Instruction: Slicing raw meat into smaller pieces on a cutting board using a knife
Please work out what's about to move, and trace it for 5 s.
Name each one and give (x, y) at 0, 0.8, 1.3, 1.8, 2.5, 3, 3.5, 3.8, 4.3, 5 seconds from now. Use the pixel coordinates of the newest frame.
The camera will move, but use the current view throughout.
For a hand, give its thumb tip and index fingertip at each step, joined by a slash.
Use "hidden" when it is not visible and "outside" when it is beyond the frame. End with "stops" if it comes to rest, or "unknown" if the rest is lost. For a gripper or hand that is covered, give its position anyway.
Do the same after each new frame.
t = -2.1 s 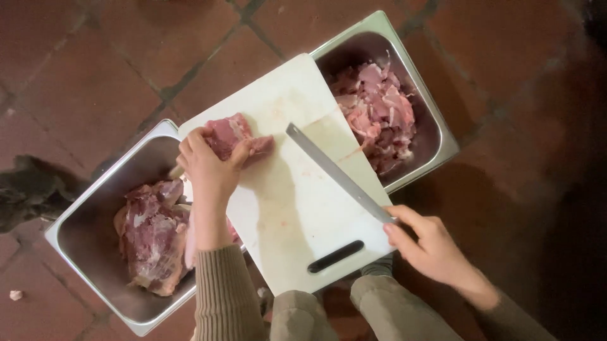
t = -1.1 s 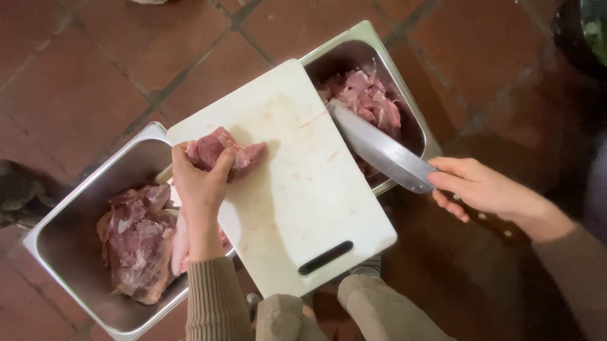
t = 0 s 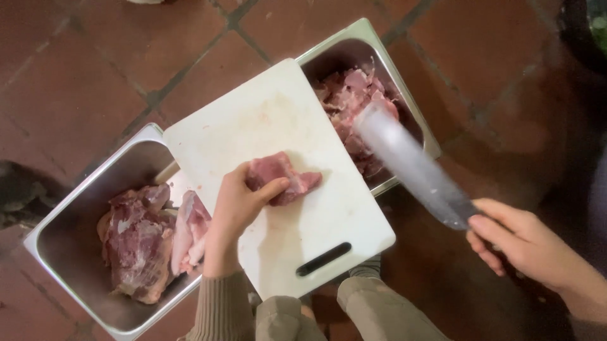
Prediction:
steel cleaver knife: (429, 180) (416, 170) (392, 168) (385, 166) (367, 173) (350, 184) (357, 176) (354, 175) (337, 198) (355, 193)
red chunk of raw meat: (280, 179) (294, 180) (302, 178) (275, 163) (304, 163) (310, 170) (310, 172) (301, 183) (304, 180) (307, 187)
left hand: (288, 181)/(272, 178) (290, 188)/(283, 178) (317, 188)/(304, 179) (281, 195)/(260, 190) (304, 204)/(307, 185) (321, 198)/(288, 169) (304, 202)/(304, 174) (270, 204)/(282, 173) (316, 192)/(290, 197) (320, 206)/(291, 171)
right hand: (469, 220)/(479, 247) (430, 224)/(439, 245) (408, 225)/(417, 250) (404, 224)/(410, 245) (392, 230)/(393, 242) (384, 235)/(376, 218) (390, 229)/(386, 227) (391, 229)/(384, 212) (391, 239)/(378, 218) (394, 242)/(388, 223)

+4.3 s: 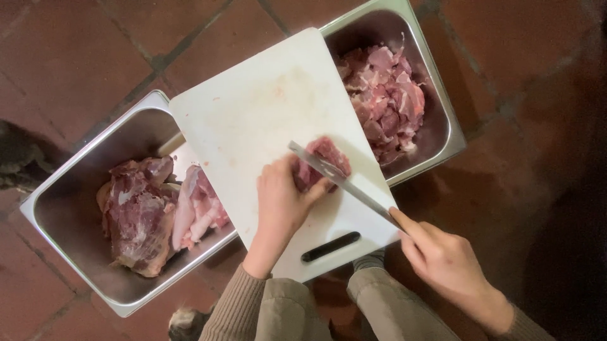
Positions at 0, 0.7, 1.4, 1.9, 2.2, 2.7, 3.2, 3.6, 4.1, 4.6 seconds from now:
steel cleaver knife: (351, 187) (371, 183) (365, 183) (393, 168) (389, 169) (366, 183) (356, 194) (310, 144) (356, 194) (302, 150)
red chunk of raw meat: (320, 166) (323, 174) (324, 175) (332, 189) (337, 192) (325, 177) (323, 178) (319, 174) (316, 182) (311, 182)
left hand: (330, 180)/(302, 183) (333, 195)/(305, 155) (337, 184)/(301, 156) (343, 206)/(332, 180) (350, 215)/(337, 180) (336, 187)/(307, 156) (327, 189)/(318, 170) (325, 190)/(317, 175) (318, 192)/(309, 182) (327, 206)/(313, 187)
right hand: (405, 234)/(394, 211) (408, 237)/(404, 217) (403, 239)/(396, 225) (422, 231)/(418, 226) (421, 232)/(415, 229) (406, 240)/(399, 223) (397, 249)/(392, 233) (348, 195)/(345, 189) (395, 245)/(394, 240) (342, 201)/(340, 188)

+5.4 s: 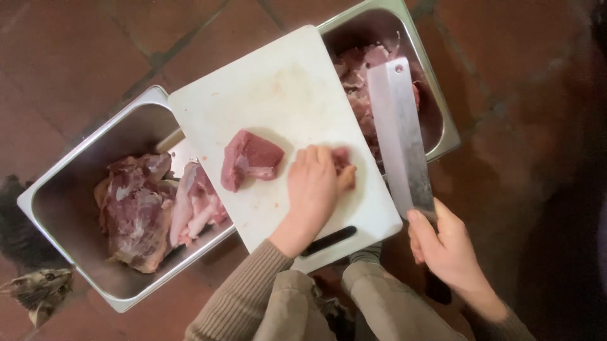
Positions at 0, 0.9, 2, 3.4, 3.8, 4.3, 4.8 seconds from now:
steel cleaver knife: (404, 152) (359, 168) (351, 169) (335, 166) (320, 151) (331, 169) (306, 151)
small piece of raw meat: (340, 163) (330, 153) (315, 151) (326, 157) (317, 161) (305, 167) (305, 162)
left hand: (351, 167)/(331, 161) (340, 166)/(330, 145) (314, 157)/(314, 141) (334, 160)/(337, 151) (322, 159)/(319, 149) (311, 162)/(307, 162) (313, 153)/(311, 146)
right hand: (411, 214)/(417, 231) (399, 221)/(395, 214) (404, 206)/(397, 196) (390, 221)/(377, 193) (379, 203)/(359, 174) (394, 213)/(380, 195) (369, 195)/(353, 175)

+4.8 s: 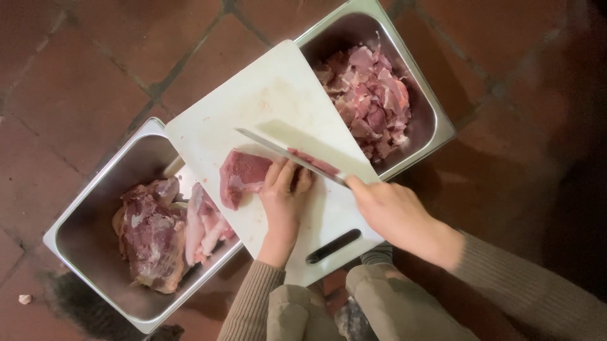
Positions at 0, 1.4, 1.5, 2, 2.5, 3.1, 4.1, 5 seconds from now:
steel cleaver knife: (299, 161) (361, 143) (360, 144) (347, 161) (322, 169) (308, 155) (295, 148) (325, 164)
small piece of raw meat: (299, 172) (314, 168) (317, 167) (312, 166) (311, 167) (307, 172) stops
thin slice of raw meat: hidden hidden hidden hidden hidden hidden (322, 159) (324, 138)
left hand: (305, 163)/(302, 157) (331, 179)/(318, 161) (327, 184)/(315, 158) (329, 176)/(303, 156) (319, 168)/(313, 163) (318, 172)/(309, 161) (311, 171)/(302, 165) (312, 174)/(302, 168)
right hand: (366, 197)/(348, 179) (396, 195)/(388, 181) (396, 196)/(387, 182) (386, 210)/(376, 196) (372, 212)/(360, 196) (349, 205)/(346, 190) (336, 192)/(334, 177) (370, 213)/(371, 212)

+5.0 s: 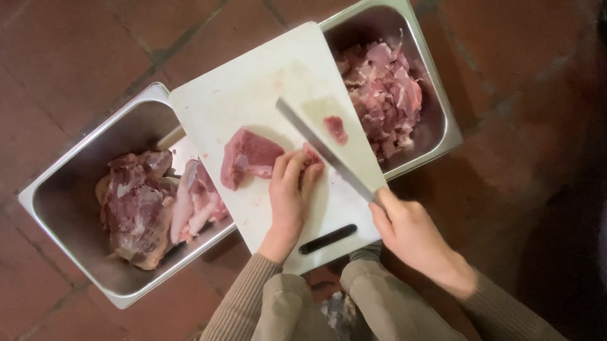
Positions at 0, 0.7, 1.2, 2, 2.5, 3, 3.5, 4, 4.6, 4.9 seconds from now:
steel cleaver knife: (332, 156) (334, 162) (318, 146) (324, 159) (328, 139) (390, 103) (365, 146) (351, 167) (345, 166) (332, 152)
small piece of raw meat: (310, 159) (311, 164) (307, 161) (303, 164) (326, 155) (314, 155) (325, 155) (322, 158) stops
left hand: (319, 164)/(308, 157) (320, 165)/(311, 160) (317, 164)/(311, 161) (302, 173)/(302, 168) (332, 160)/(328, 145) (310, 166)/(310, 135) (299, 155)/(301, 144) (329, 165)/(326, 165) stops
right hand: (371, 211)/(372, 210) (368, 210)/(369, 205) (348, 191)/(347, 203) (363, 206)/(363, 192) (365, 193)/(367, 182) (402, 175)/(403, 171) (386, 200)/(386, 218) (377, 217)/(382, 205) (374, 219)/(377, 206) (363, 207)/(367, 193)

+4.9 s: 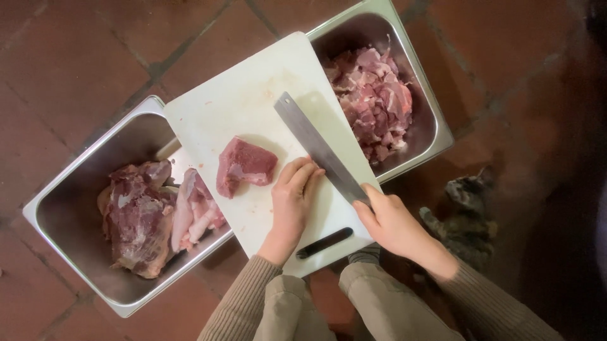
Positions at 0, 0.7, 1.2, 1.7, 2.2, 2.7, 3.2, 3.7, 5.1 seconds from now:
steel cleaver knife: (325, 156) (372, 146) (388, 137) (372, 143) (428, 97) (321, 187) (267, 152) (308, 163) (306, 194)
red chunk of raw meat: (244, 165) (244, 165) (252, 165) (312, 161) (312, 157) (309, 166) (287, 153) (303, 159) (305, 171)
left hand: (322, 169)/(318, 169) (298, 164)/(307, 155) (267, 177)/(242, 168) (310, 183)/(302, 152) (306, 174)/(287, 154) (298, 179)/(283, 175) (284, 174)/(276, 180) (297, 173)/(278, 157) (309, 195)/(281, 175)
right hand: (357, 209)/(362, 196) (389, 204)/(400, 218) (409, 194)/(423, 207) (398, 203)/(412, 218) (417, 169)/(416, 186) (364, 228)/(365, 222) (319, 197)/(318, 188) (350, 211)/(356, 214) (366, 231)/(360, 220)

